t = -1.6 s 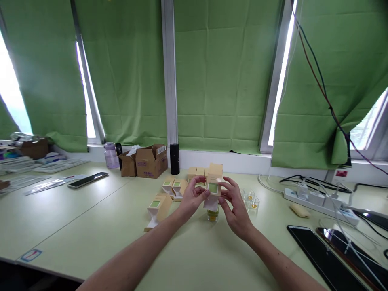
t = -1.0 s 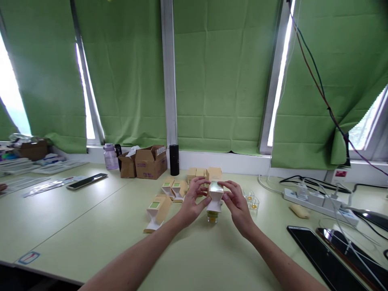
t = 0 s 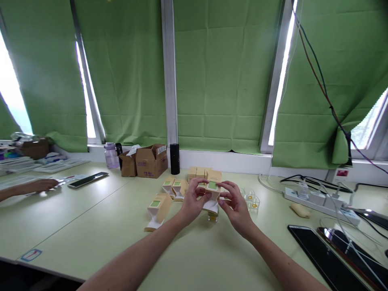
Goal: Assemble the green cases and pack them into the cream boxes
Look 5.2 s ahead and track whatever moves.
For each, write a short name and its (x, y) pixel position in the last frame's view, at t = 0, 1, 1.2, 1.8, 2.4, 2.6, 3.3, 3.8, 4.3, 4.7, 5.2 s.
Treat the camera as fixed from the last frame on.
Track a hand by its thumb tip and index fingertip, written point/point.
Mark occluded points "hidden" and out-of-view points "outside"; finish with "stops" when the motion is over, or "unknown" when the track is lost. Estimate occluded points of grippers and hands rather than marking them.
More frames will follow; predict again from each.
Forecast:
left hand: (212, 194)/(208, 184) (213, 196)/(209, 185) (213, 196)/(210, 185) (212, 196)/(209, 186) (212, 196)/(209, 186) (212, 197)/(209, 185) (217, 207)/(213, 180) (212, 198)/(209, 181) (211, 196)/(207, 182) stops

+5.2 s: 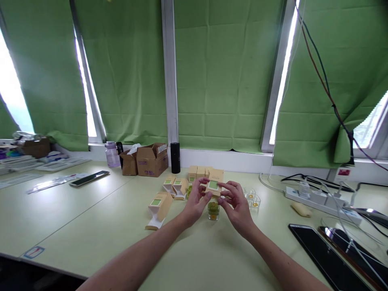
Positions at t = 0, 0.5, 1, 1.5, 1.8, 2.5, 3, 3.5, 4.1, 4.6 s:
cream cardboard box with green label: (214, 184) (214, 184) (214, 184) (214, 185) (214, 185) (214, 185) (215, 185) (214, 183) (213, 177) (204, 179)
left hand: (211, 192)/(209, 182) (214, 195)/(213, 182) (213, 194)/(212, 183) (213, 194)/(212, 184) (213, 194)/(212, 184) (213, 194)/(212, 182) (213, 193)/(214, 183) (213, 193)/(213, 182) (209, 190)/(208, 176) (205, 185)/(198, 179)
right hand: (218, 197)/(217, 185) (220, 196)/(218, 185) (220, 195)/(218, 186) (221, 195)/(217, 186) (221, 194)/(217, 187) (220, 194)/(217, 186) (221, 195)/(218, 187) (221, 195)/(218, 186) (218, 202)/(214, 187) (216, 208)/(208, 201)

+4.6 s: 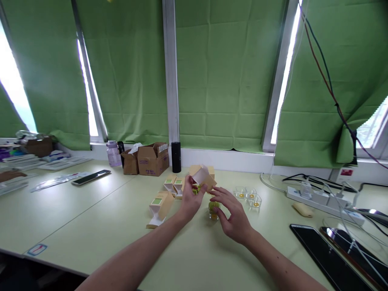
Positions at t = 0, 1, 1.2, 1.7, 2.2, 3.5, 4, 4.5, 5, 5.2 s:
cream cardboard box with green label: (204, 179) (209, 202) (208, 202) (209, 203) (211, 206) (214, 210) stops
green case with clear base: (213, 210) (223, 204) (223, 204) (223, 204) (223, 204) (222, 189) (220, 193) (216, 199) (215, 202) (214, 203)
left hand: (206, 184)/(199, 179) (205, 205)/(207, 192) (207, 198)/(204, 185) (204, 192)/(206, 190) (201, 198)/(208, 185) (203, 203)/(212, 189) stops
right hand: (217, 207)/(209, 201) (229, 209)/(225, 203) (229, 209)/(225, 203) (229, 209)/(226, 203) (229, 210)/(226, 203) (226, 193)/(226, 182) (223, 197)/(223, 186) (221, 203)/(217, 196) (219, 205)/(217, 201) (219, 200)/(217, 202)

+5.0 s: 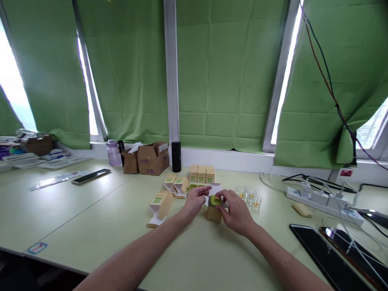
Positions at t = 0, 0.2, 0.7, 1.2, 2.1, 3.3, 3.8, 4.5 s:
left hand: (204, 202)/(212, 189) (204, 202)/(213, 189) (205, 202)/(213, 189) (205, 202)/(213, 189) (203, 200)/(212, 189) (214, 200)/(212, 190) stops
right hand: (220, 204)/(217, 201) (219, 200)/(218, 202) (219, 200)/(217, 204) (219, 200)/(215, 205) (229, 192)/(222, 193) (229, 199)/(226, 191) (228, 200)/(226, 191) (223, 197)/(224, 192)

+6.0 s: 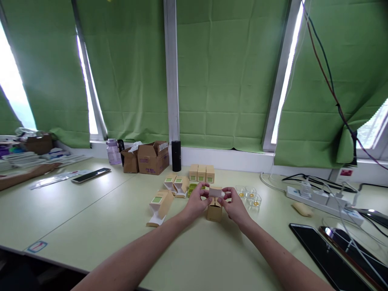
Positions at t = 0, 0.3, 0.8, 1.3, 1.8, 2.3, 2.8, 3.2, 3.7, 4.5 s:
left hand: (213, 200)/(210, 187) (214, 200)/(213, 195) (214, 201)/(213, 198) (208, 195)/(212, 194) (212, 197)/(211, 200) (211, 199)/(213, 200) (210, 201)/(214, 199) (210, 203)/(215, 199) (209, 204)/(216, 197) (204, 194)/(208, 193)
right hand: (219, 197)/(222, 192) (218, 197)/(222, 192) (224, 200)/(220, 197) (223, 202)/(220, 202) (224, 205)/(222, 205) (224, 206)/(222, 208) (224, 206)/(223, 209) (224, 208)/(224, 211) (225, 209)/(224, 210) (229, 202)/(223, 195)

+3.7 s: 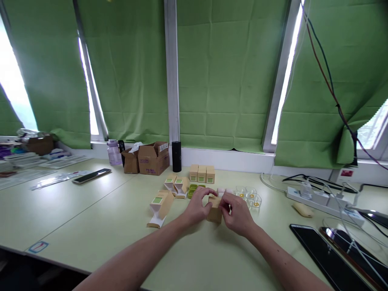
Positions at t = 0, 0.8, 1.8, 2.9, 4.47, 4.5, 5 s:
cream cardboard box with green label: (215, 209) (215, 208) (216, 207) (216, 207) (219, 178) stops
left hand: (209, 205)/(216, 197) (205, 195)/(209, 193) (204, 194)/(209, 193) (205, 194)/(210, 192) (212, 206)/(219, 205) stops
right hand: (225, 209)/(224, 211) (229, 202)/(224, 196) (228, 207)/(225, 199) (224, 203)/(223, 199) (223, 181)/(221, 177) (223, 182)/(221, 178) (219, 182)/(220, 178)

